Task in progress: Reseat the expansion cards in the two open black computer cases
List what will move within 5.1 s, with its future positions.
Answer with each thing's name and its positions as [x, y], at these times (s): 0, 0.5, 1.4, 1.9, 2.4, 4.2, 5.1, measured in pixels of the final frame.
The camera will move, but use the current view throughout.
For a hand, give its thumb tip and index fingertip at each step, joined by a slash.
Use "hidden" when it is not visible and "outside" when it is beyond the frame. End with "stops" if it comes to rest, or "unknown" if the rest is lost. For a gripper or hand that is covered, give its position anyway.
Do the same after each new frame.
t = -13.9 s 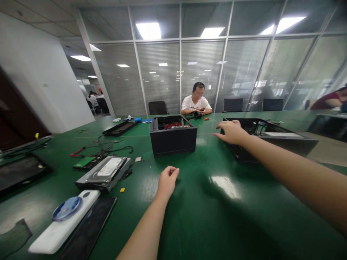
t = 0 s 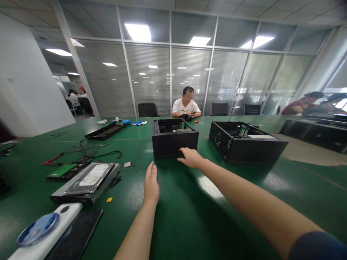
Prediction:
black computer case with teal fan: [246, 142] [245, 142] [285, 192] [285, 213] [285, 247] hidden [255, 214]
blue expansion card: hidden hidden hidden [221, 175] [221, 175] [199, 172] [208, 176]
left hand: [154, 167]/[154, 162] [159, 168]/[160, 164] [161, 167]/[165, 167] [161, 166]/[166, 168] [163, 167]/[167, 169] unknown
right hand: [179, 158]/[181, 150] [235, 142]/[242, 141] [262, 225]/[263, 205] unknown

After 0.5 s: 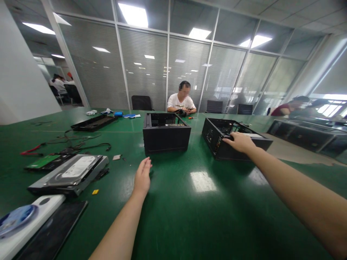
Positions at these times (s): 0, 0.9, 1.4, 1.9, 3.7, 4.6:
black computer case with teal fan: [234, 139] [263, 185] [260, 204] [255, 233] hidden [233, 205]
blue expansion card: hidden hidden [205, 168] [205, 168] [188, 166] [195, 170]
left hand: [148, 162]/[151, 158] [151, 161]/[155, 161] [151, 160]/[156, 162] [153, 161]/[158, 163] unknown
right hand: [225, 138]/[232, 138] [240, 215]/[242, 197] unknown

